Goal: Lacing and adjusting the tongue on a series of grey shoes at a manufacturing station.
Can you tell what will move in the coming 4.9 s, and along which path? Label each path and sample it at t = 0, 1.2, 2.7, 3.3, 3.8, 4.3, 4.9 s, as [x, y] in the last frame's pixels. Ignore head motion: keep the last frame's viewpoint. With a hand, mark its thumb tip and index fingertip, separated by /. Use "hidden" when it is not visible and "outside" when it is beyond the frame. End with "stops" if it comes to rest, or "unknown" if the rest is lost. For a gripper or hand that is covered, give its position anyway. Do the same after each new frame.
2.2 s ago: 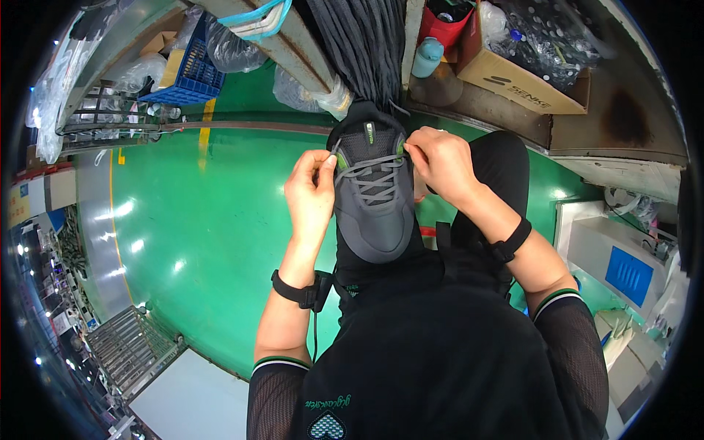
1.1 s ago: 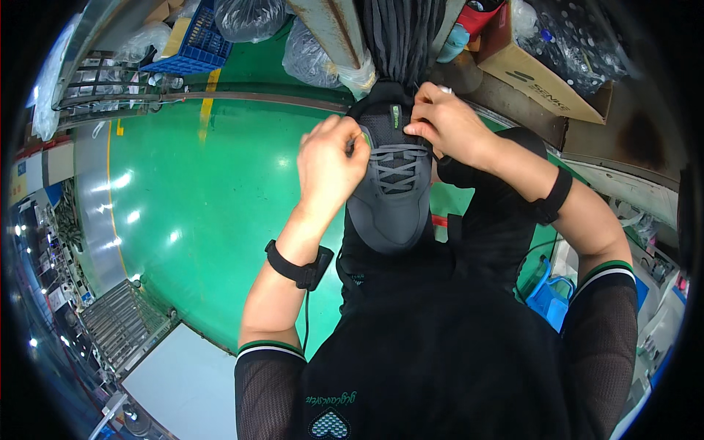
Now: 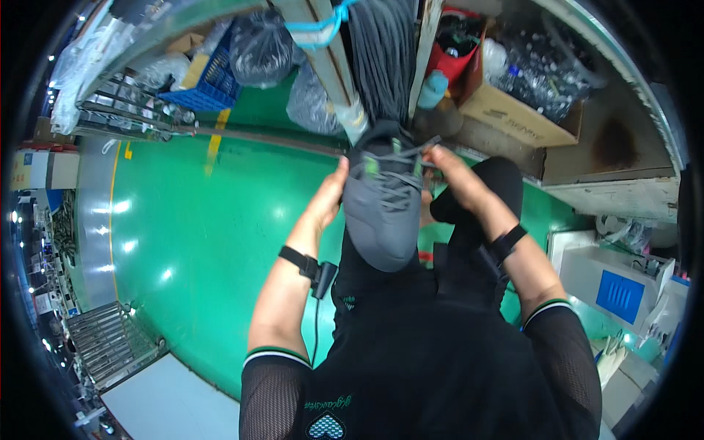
grey shoe upper with green accents: hidden hidden [400, 202] [376, 202] stops
grey shoelace: hidden hidden [410, 281] [494, 189] [417, 265] [376, 289] [382, 284]
left hand: [346, 157]/[361, 166] outside [335, 172]/[369, 174] [470, 232]/[460, 209] [229, 266]/[232, 257] [370, 228]/[360, 229] [362, 227]/[358, 230]

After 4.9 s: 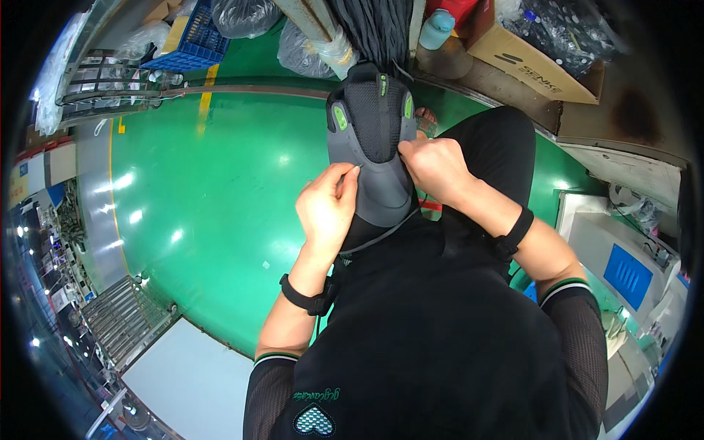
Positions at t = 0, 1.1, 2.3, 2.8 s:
left hand: [355, 174]/[351, 177] [354, 174]/[361, 158] [348, 161]/[346, 150] [342, 149]/[340, 150]
right hand: [410, 159]/[414, 157] [408, 162]/[405, 149] [389, 146]/[389, 142] [373, 195]/[378, 193]

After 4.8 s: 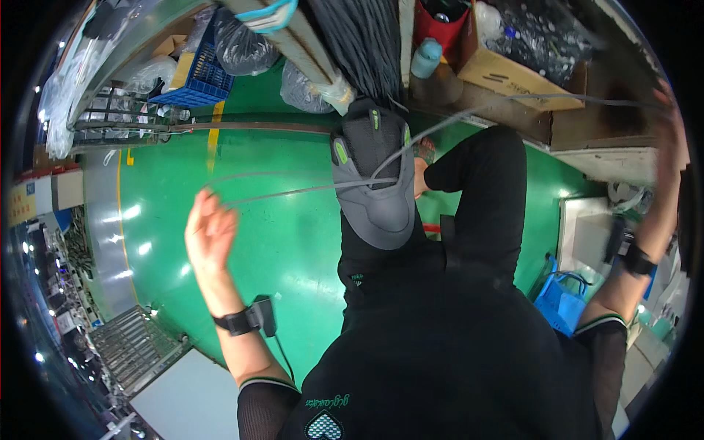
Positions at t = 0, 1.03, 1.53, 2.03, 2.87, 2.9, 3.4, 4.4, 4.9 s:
grey shoe upper with green accents: [374, 176] [372, 179] [375, 178] [373, 184] [363, 166] [363, 165] [363, 184] [375, 184] [372, 184]
grey shoelace: [371, 181] [374, 187] [379, 184] [373, 187] [392, 180] [401, 178] [371, 181] stops
left hand: [201, 198]/[204, 195] [346, 190]/[343, 193] [353, 186]/[349, 179] [353, 189]/[347, 183] [396, 201]/[381, 160] [389, 201]/[385, 168] [154, 287]/[156, 278] [341, 176]/[336, 176] [336, 174]/[339, 163]

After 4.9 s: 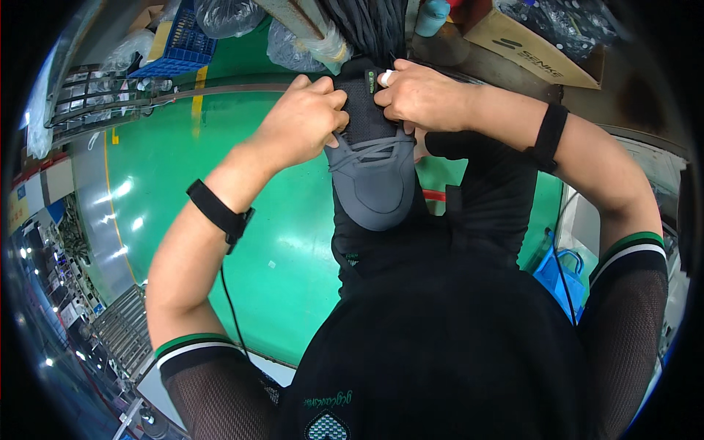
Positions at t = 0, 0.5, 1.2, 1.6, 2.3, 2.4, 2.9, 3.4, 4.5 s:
grey shoelace: [374, 152] [373, 149] [383, 159] [404, 150] [390, 150] [385, 151] [391, 152] [375, 151] [379, 136]
left hand: [330, 142]/[334, 129] [357, 118]/[338, 108] [355, 118]/[364, 109] [386, 142]/[403, 128] [352, 126]/[357, 108] [357, 126]/[358, 120] [380, 128]/[383, 119] [372, 97]/[367, 92] [209, 135]/[197, 142]
right hand: [413, 129]/[406, 121] [375, 124]/[387, 124] [364, 248]/[368, 242] [382, 199]/[388, 195] [414, 173]/[409, 171] [411, 165]/[405, 161] [415, 140]/[415, 140] [381, 121]/[379, 118] [546, 81]/[546, 82]

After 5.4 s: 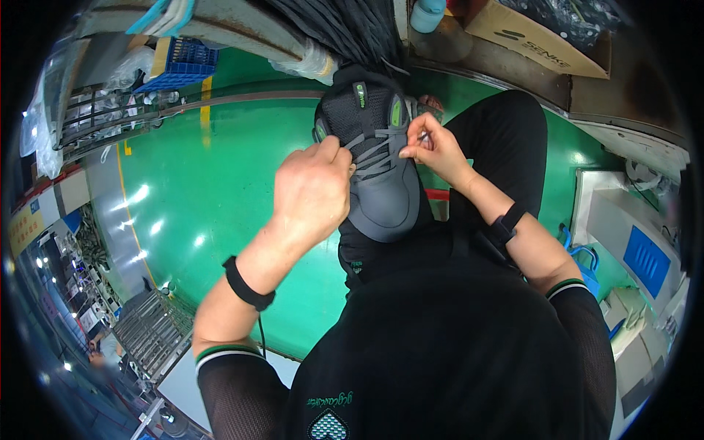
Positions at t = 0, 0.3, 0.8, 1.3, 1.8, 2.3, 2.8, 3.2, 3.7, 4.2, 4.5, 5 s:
grey shoelace: [375, 152] [369, 152] [372, 152] [370, 151] [370, 153] [370, 154] [372, 153] [375, 152] [377, 151] [385, 150] [380, 152] [391, 147]
left hand: [350, 170]/[342, 170] [346, 155]/[332, 158] [264, 170]/[272, 165] [283, 160]/[280, 162] [328, 142]/[320, 142] [333, 136]/[331, 117] [347, 138]/[338, 129] [346, 138]/[341, 132] [345, 139]/[335, 130] [351, 134]/[350, 127] [347, 128]/[343, 126] [364, 117]/[356, 120]
right hand: [396, 149]/[410, 138] [485, 99]/[474, 95] [391, 132]/[415, 125] [421, 117]/[415, 112] [409, 120]/[409, 123] [415, 132]/[406, 126] [413, 123]/[406, 118] [408, 112]/[397, 103] [410, 123]/[408, 106] [417, 117]/[406, 108] [408, 128]/[413, 114] [405, 111]/[407, 114]

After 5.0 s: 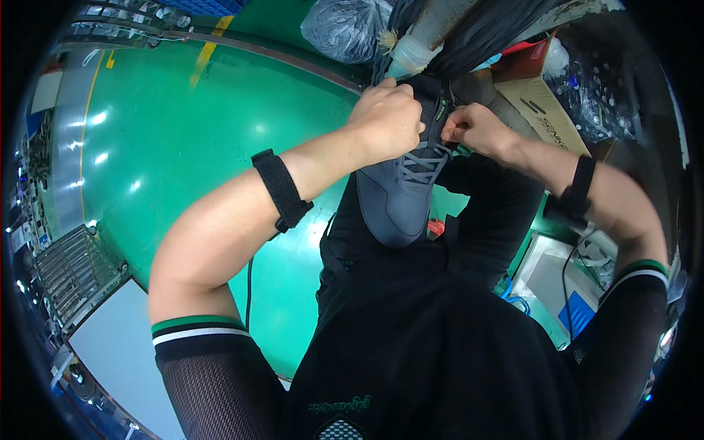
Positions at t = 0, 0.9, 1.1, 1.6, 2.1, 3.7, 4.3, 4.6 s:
grey shoelace: [421, 163] [426, 154] [411, 152] [411, 154] [411, 155] [407, 162] [394, 157] [395, 149]
left hand: [413, 126]/[402, 125] [330, 97]/[342, 97] [291, 99]/[298, 101] [366, 114]/[363, 109] [382, 119]/[374, 120] [366, 135]/[383, 120] [382, 124]/[373, 116] [385, 126]/[377, 113]
right hand: [445, 137]/[443, 139] [545, 149]/[535, 143] [506, 151]/[495, 152] [454, 141]/[452, 141] [454, 144]/[455, 143] [445, 145]/[452, 151] [423, 138]/[428, 125] [414, 120]/[419, 127]

